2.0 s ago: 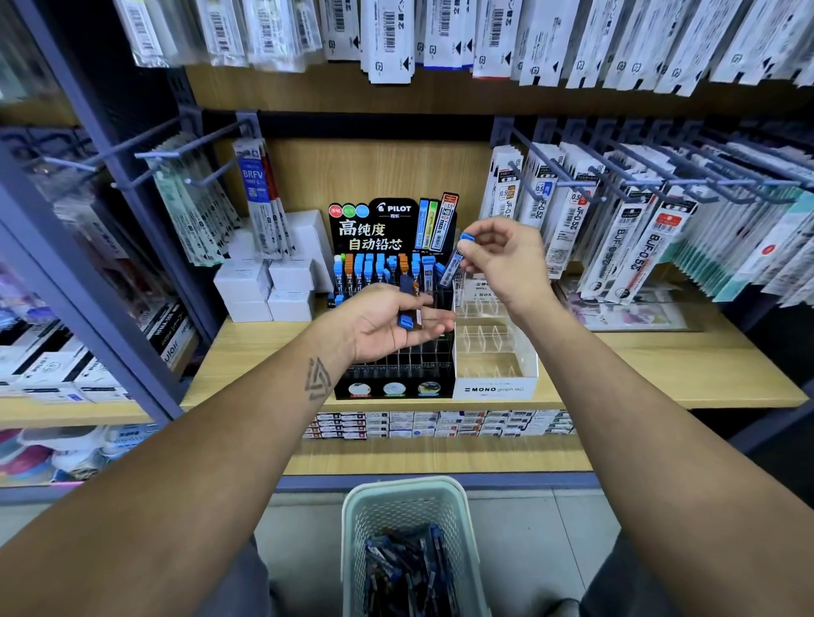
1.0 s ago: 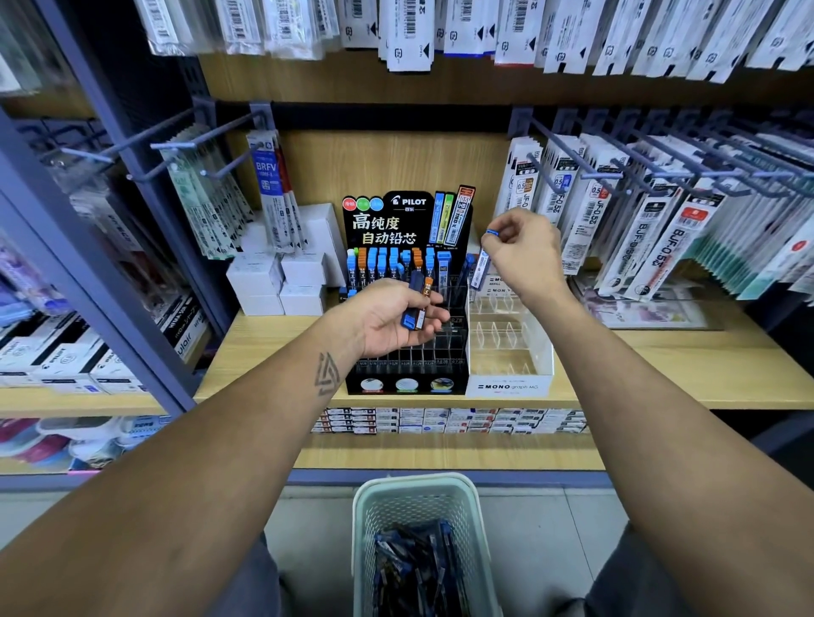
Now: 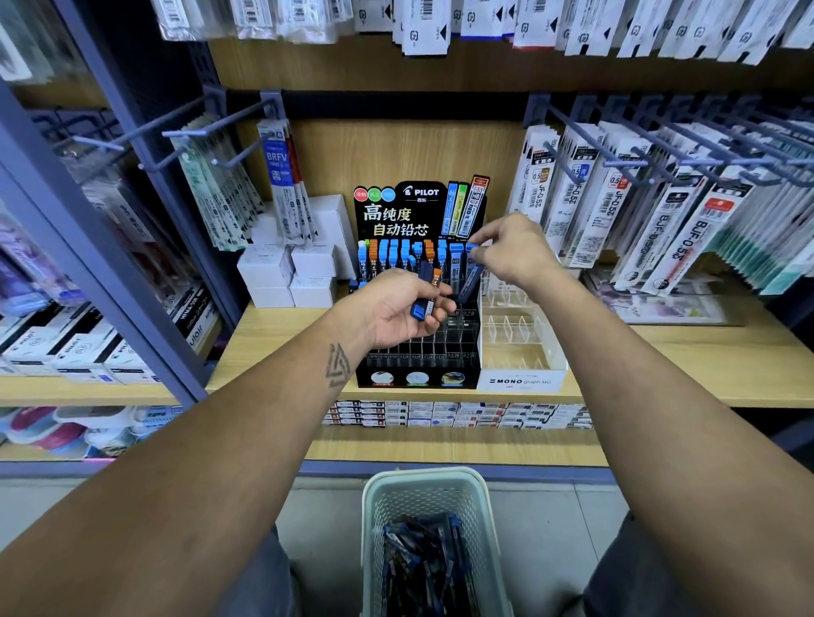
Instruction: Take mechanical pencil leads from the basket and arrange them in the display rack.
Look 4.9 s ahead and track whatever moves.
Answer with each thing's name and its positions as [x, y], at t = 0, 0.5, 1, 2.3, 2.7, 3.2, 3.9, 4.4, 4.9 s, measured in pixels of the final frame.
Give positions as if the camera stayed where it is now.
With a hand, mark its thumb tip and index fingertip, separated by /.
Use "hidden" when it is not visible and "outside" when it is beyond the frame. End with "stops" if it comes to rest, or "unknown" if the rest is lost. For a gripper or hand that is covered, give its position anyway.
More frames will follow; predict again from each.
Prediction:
blue lead case: [472, 279] [481, 266] [473, 255] hidden [470, 277] hidden hidden hidden hidden
slim orange-capped lead case: [434, 290] [436, 290] [438, 290] [442, 300] [440, 257] [424, 273] [438, 255] stops
blue lead case: [422, 293] [424, 292] [426, 290] [424, 295] [377, 294] [368, 289] [422, 284] [463, 269] [466, 270]
left hand: [434, 298]/[448, 296] [436, 299]/[451, 297] [437, 295]/[453, 294] [439, 306]/[456, 303] [388, 283]/[400, 284] [378, 283]/[382, 283] [413, 303]/[415, 298] [455, 304]/[449, 283] [460, 291]/[476, 292]
right hand: [475, 247]/[467, 241] [483, 240]/[484, 235] [480, 235]/[477, 224] [443, 287]/[441, 275] [456, 236]/[449, 223] [431, 249]/[427, 242] [440, 276]/[440, 271] [456, 281]/[464, 260] [474, 259]/[469, 245]

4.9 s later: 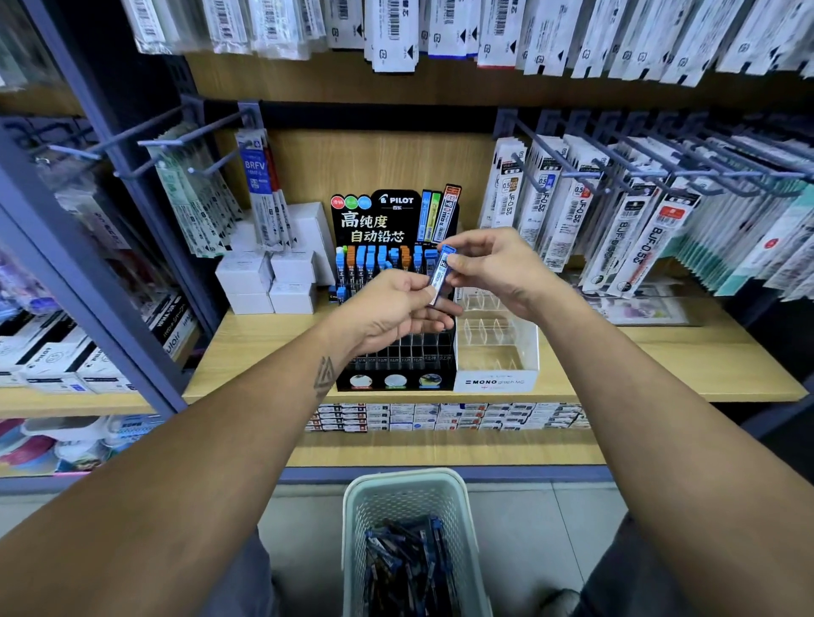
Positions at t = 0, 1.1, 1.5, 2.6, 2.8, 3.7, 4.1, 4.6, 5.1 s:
bunch of blue lead cases: hidden hidden hidden hidden hidden hidden [404, 529] [402, 531] [405, 484]
left hand: [434, 294]/[450, 295] [406, 310]/[416, 303] [405, 314]/[418, 311] [400, 541]/[400, 546] [396, 536]/[396, 541] [425, 538]/[412, 539] [424, 534]/[414, 538] [422, 536]/[420, 533] [422, 491]/[419, 483]
right hand: [448, 264]/[443, 251] [450, 252]/[446, 235] [459, 254]/[447, 248] [415, 580]/[434, 551] [412, 567]/[435, 533] [408, 551]/[418, 521] [415, 553]/[413, 534] [419, 541]/[410, 524] [433, 479]/[417, 467]

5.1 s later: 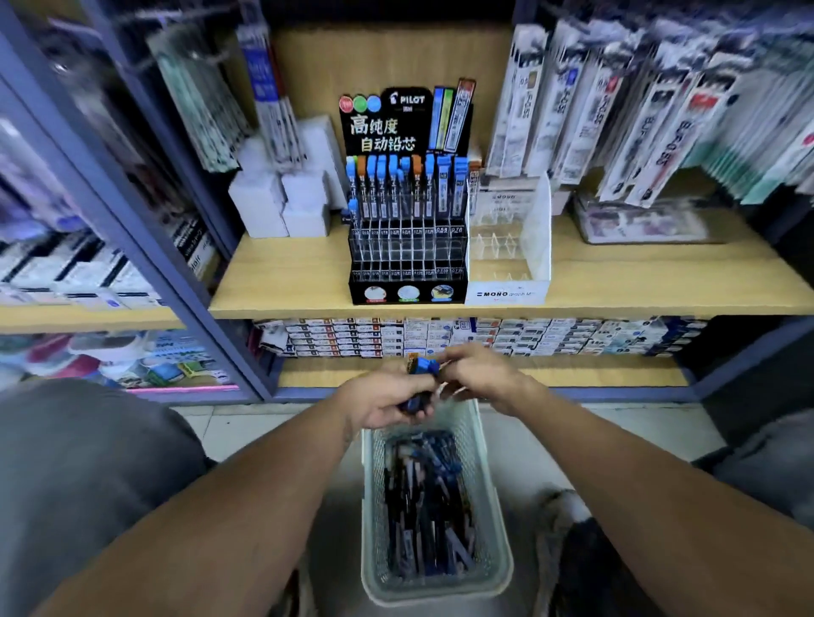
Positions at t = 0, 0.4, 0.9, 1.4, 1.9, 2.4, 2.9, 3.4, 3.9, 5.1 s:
blue lead case: hidden hidden [432, 212] [442, 195] [468, 163] [452, 168] [449, 161] [460, 185] [460, 194] [462, 164]
white lead case: hidden hidden hidden [422, 174] [406, 147] [406, 147] [397, 147] [399, 152] [415, 168] [470, 185]
bunch of blue lead cases: [418, 384] [421, 263] [404, 221] [397, 198] [385, 181] [384, 176] [375, 176] [375, 182] [392, 193] [422, 205]
left hand: [435, 389]/[432, 383] [449, 264]/[449, 269] [434, 205]/[439, 215] [425, 192]/[416, 196] [411, 163]/[405, 168] [409, 163]/[406, 166] [399, 163]/[399, 167] [400, 170]/[399, 176] [415, 185]/[411, 185] [448, 205]/[449, 206]
right hand: [445, 379]/[430, 370] [438, 237]/[433, 235] [449, 200]/[443, 185] [455, 187]/[458, 162] [467, 149]/[466, 130] [457, 154]/[451, 139] [453, 142]/[449, 126] [463, 170]/[455, 156] [465, 185]/[458, 176] [467, 165]/[461, 166]

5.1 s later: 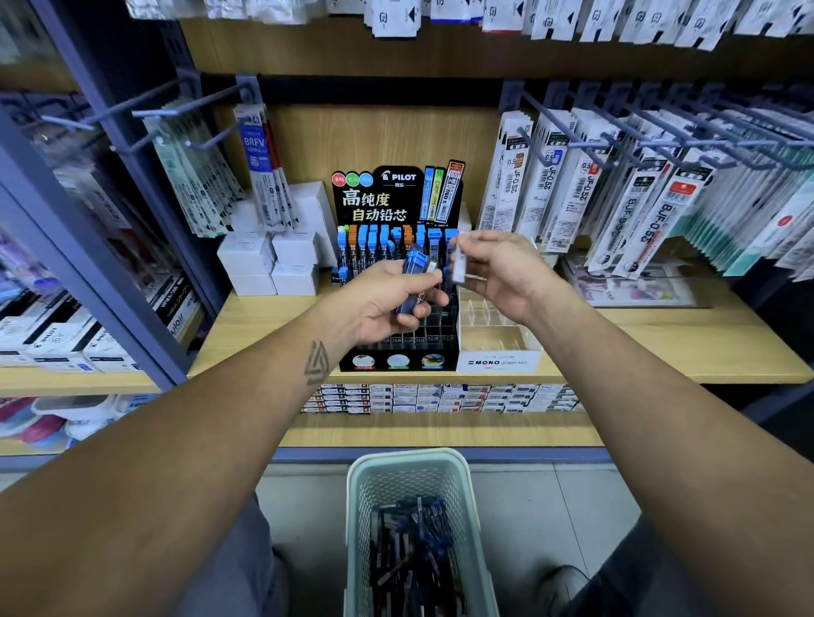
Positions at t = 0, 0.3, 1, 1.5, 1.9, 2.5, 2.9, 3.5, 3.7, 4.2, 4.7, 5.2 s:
white lead case: [459, 263] [430, 279] [452, 269] [432, 288] [427, 292] [472, 279] [511, 263] [488, 237] [483, 252] [480, 251] hidden hidden
blue lead case: hidden hidden hidden hidden hidden hidden hidden [447, 285] [448, 286] [447, 288] [444, 282] [428, 281]
blue lead case: hidden hidden hidden hidden hidden hidden hidden [427, 286] [428, 285] [426, 287] [418, 280] [395, 283]
bunch of blue lead cases: [412, 281] [398, 276] [391, 288] [389, 290] [396, 291] [429, 280] [438, 290] [433, 294] [434, 294] [432, 296] [430, 287] [406, 286]
left hand: [438, 283]/[439, 282] [428, 278]/[425, 280] [413, 275]/[414, 288] [418, 292]/[413, 288] [426, 302]/[423, 291] [459, 301]/[452, 288] [455, 279]/[465, 285] [452, 282]/[456, 287] [454, 283]/[457, 288] [451, 289]/[455, 292] [447, 282]/[454, 283] [424, 286]/[433, 286]
right hand: [456, 244]/[451, 244] [438, 278]/[437, 273] [462, 254]/[456, 244] [436, 282]/[436, 265] [441, 281]/[435, 269] [483, 271]/[479, 260] [522, 247]/[525, 240] [495, 233]/[489, 225] [486, 247]/[482, 238] [486, 244]/[479, 235] [449, 256]/[450, 254] [444, 271]/[436, 255]

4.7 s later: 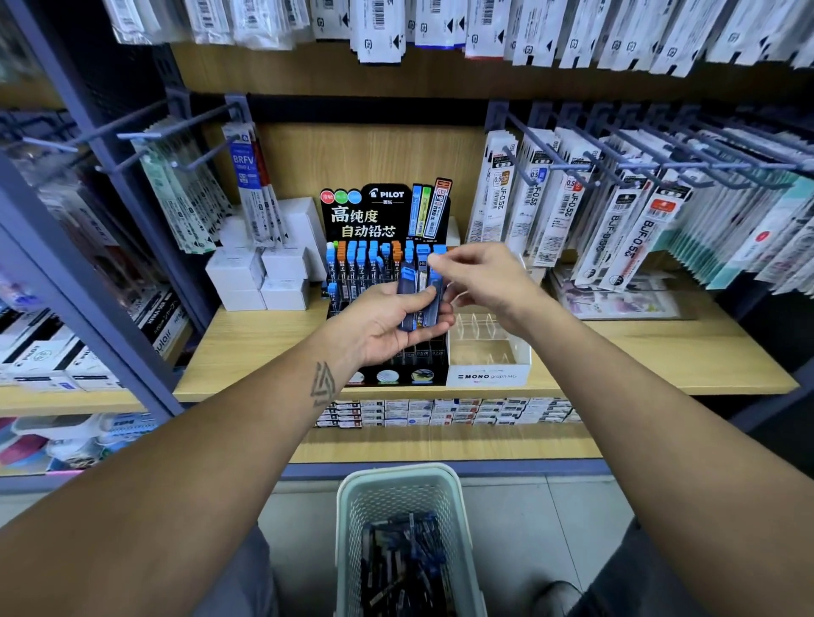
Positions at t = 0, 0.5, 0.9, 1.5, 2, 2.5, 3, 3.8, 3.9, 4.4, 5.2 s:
blue lead case: [432, 298] [417, 297] [421, 295] [438, 264] [439, 295] [438, 307] stops
blue lead case: [407, 296] [383, 299] [383, 298] [374, 294] [379, 293] [409, 302] [431, 304] [478, 250] [483, 246] [442, 291] [459, 263]
slim orange-capped lead case: hidden hidden [402, 287] [387, 285] [392, 288] [421, 295] [417, 289] [409, 279] [409, 279] [420, 300] [406, 295]
bunch of blue lead cases: [418, 303] [395, 302] [393, 303] [369, 301] [378, 303] [397, 298] [405, 299] [394, 289] [395, 289] [407, 298] [391, 292]
left hand: [435, 298]/[443, 299] [412, 302]/[422, 302] [409, 301]/[413, 303] [382, 282]/[402, 291] [400, 279]/[412, 294] [419, 290]/[434, 303] [431, 302]/[442, 306] [418, 296]/[421, 294] [420, 295]/[423, 294] [431, 307]/[441, 305] [410, 296]/[421, 302]
right hand: [437, 272]/[438, 270] [432, 287]/[424, 271] [438, 287]/[436, 267] [445, 249]/[439, 236] [443, 283]/[438, 272] [441, 270]/[440, 271] [447, 286]/[443, 278] [500, 244]/[498, 231] [502, 242]/[502, 229] [461, 277]/[451, 265] [469, 249]/[465, 236]

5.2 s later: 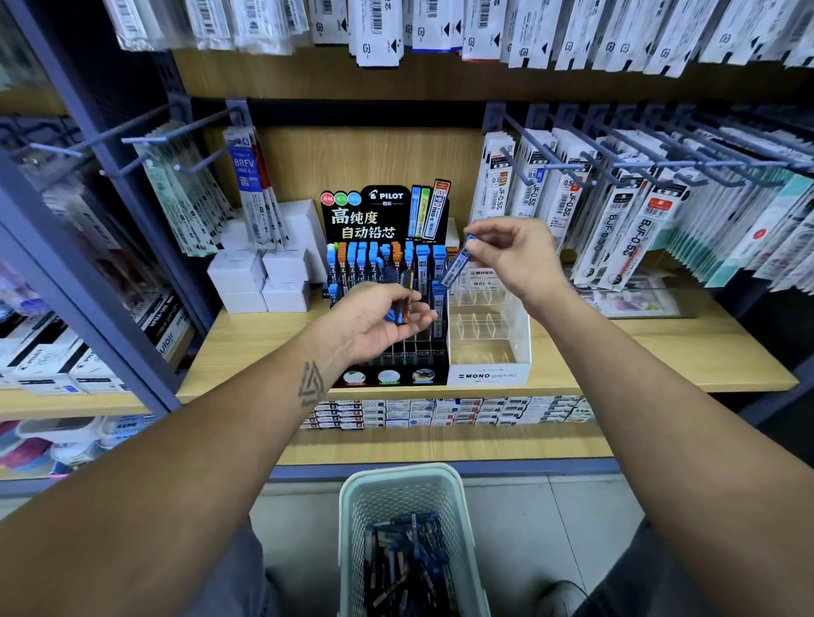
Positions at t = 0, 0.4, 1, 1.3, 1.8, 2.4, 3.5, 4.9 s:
blue lead case: [458, 263] [442, 293] hidden hidden hidden [432, 313] stops
slim orange-capped lead case: [406, 295] [400, 291] [421, 307] [429, 303] [430, 262] [404, 250] [394, 274] [393, 255]
bunch of blue lead cases: [390, 293] [384, 290] [401, 298] [402, 301] [385, 294] [336, 278] [318, 288] [374, 300]
left hand: [409, 296]/[421, 302] [399, 293]/[411, 298] [417, 306]/[430, 306] [422, 309]/[431, 309] [402, 295]/[409, 293] [350, 277]/[350, 278] [328, 286]/[335, 289] [390, 301]/[403, 301]
right hand: [468, 249]/[463, 236] [445, 277]/[439, 264] [432, 278]/[430, 277] [438, 289]/[440, 270] [426, 273]/[425, 272] [413, 233]/[408, 217] [390, 255]/[388, 245] [399, 283]/[394, 273]

